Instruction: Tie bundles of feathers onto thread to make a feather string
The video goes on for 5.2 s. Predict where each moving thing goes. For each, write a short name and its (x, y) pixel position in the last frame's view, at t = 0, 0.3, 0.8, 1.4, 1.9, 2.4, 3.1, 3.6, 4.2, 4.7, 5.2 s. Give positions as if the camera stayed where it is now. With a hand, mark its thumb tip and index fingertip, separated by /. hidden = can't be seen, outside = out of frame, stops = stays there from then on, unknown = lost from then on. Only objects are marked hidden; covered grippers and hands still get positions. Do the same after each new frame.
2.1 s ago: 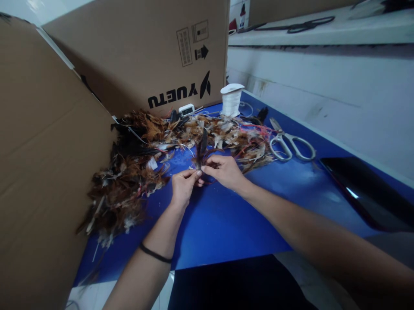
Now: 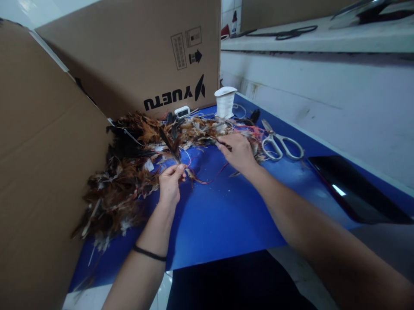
dark brown feather bundle: (175, 150) (178, 150) (190, 152) (183, 151) (180, 149) (180, 149) (198, 163) (200, 169) (205, 173) stops
pink thread: (210, 179) (211, 179) (212, 177) (201, 182) (199, 182) (200, 182) (203, 183) (208, 182) hidden hidden hidden
left hand: (185, 165)/(185, 167) (188, 166)/(188, 170) (190, 168)/(190, 170) (187, 167)/(188, 170) (184, 165)/(185, 169) (184, 165)/(185, 169) (186, 172)/(190, 172) (189, 172)/(191, 172) (193, 173)/(196, 171) (195, 174)/(199, 173) (196, 176)/(199, 174)
right hand: (220, 145)/(216, 142) (223, 142)/(221, 139) (225, 142)/(220, 138) (212, 157)/(209, 152) (209, 159)/(210, 159) (208, 158)/(209, 160) (216, 138)/(211, 135) (209, 162)/(206, 166) (211, 166)/(211, 170) (210, 167)/(210, 171) (208, 169)/(211, 174)

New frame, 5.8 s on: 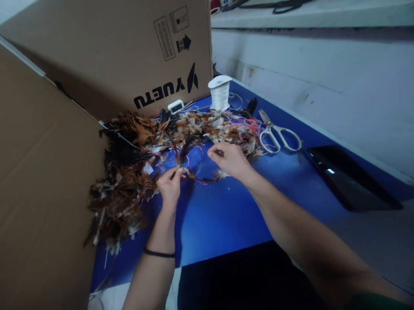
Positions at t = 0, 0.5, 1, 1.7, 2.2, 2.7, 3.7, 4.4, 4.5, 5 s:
dark brown feather bundle: (180, 156) (170, 150) (169, 151) (171, 152) (174, 153) (181, 156) (218, 180) (212, 179) (222, 179) (187, 157)
pink thread: (203, 182) (189, 176) (195, 157) (196, 158) (194, 167) (196, 168) (201, 174) (200, 176) (201, 175) (191, 173)
left hand: (182, 168)/(182, 169) (177, 166)/(177, 168) (177, 167)/(177, 168) (180, 168)/(181, 170) (184, 171)/(184, 173) (189, 173)/(189, 177) (199, 181)/(204, 182) (198, 182)/(203, 184) (198, 182)/(204, 184) (185, 172)/(188, 174)
right hand: (211, 154)/(208, 155) (197, 177)/(199, 180) (201, 161)/(204, 161) (204, 158)/(202, 159) (202, 164)/(202, 166) (202, 164)/(203, 167) (199, 163)/(200, 165) (201, 170)/(202, 173) (201, 170)/(202, 171) (196, 171)/(190, 176)

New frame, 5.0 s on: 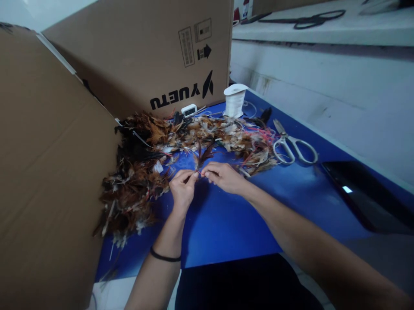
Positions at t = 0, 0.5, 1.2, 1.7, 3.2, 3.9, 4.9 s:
dark brown feather bundle: (200, 159) (199, 155) (207, 153) (207, 157) (204, 171) (208, 176) (205, 173)
left hand: (196, 173)/(199, 176) (194, 173)/(197, 174) (198, 174)/(201, 174) (198, 173)/(199, 174) (209, 177)/(205, 178) (210, 179)/(207, 181) (210, 182)/(204, 181)
right hand: (207, 173)/(201, 177) (201, 173)/(196, 171) (204, 167)/(207, 172) (204, 171)/(211, 174) (215, 171)/(213, 173) (218, 176)/(208, 181) (211, 183)/(211, 186)

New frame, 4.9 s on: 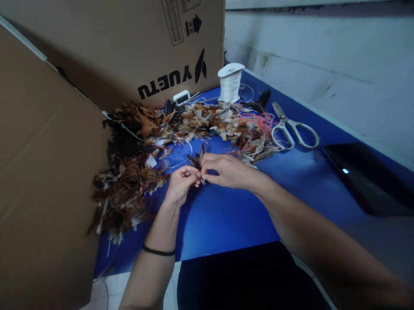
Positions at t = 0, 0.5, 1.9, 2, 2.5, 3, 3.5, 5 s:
dark brown feather bundle: (199, 164) (199, 162) (207, 175) (207, 175) (207, 177) (224, 187) (225, 192) (208, 190)
pink thread: (202, 172) (200, 171) (200, 170) (200, 170) (200, 173) (202, 176) (202, 175) (214, 150)
left hand: (203, 174)/(198, 174) (201, 173)/(196, 173) (201, 171)/(193, 167) (201, 171)/(193, 167) (201, 170)/(192, 169) (203, 171)/(191, 169) (202, 172)/(189, 170) (201, 170)/(198, 174)
right hand: (205, 175)/(204, 179) (203, 170)/(198, 171) (202, 172)/(205, 160) (202, 172)/(204, 160) (207, 174)/(205, 166) (211, 178)/(206, 172) (214, 181)/(208, 174) (228, 147)/(224, 143)

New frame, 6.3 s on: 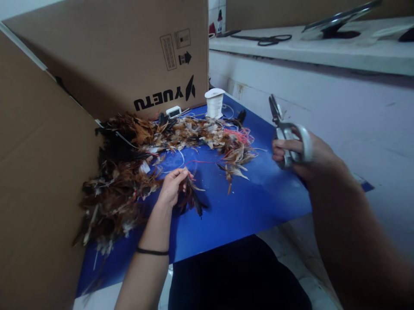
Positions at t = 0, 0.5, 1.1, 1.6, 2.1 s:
dark brown feather bundle: (192, 195) (181, 193) (178, 198) (179, 198) (187, 161)
large silver scissors: (285, 133) (225, 197) (218, 190) (217, 189) (253, 137)
pink thread: (205, 163) (203, 163) (211, 174) (200, 181) (200, 181)
left hand: (189, 171)/(190, 177) (185, 170)/(188, 174) (191, 174)/(193, 177) (191, 174)/(193, 177) (172, 165)/(170, 167)
right hand: (270, 143)/(279, 135) (240, 202)/(221, 195) (221, 192)/(219, 198) (221, 191)/(221, 198) (244, 140)/(250, 135)

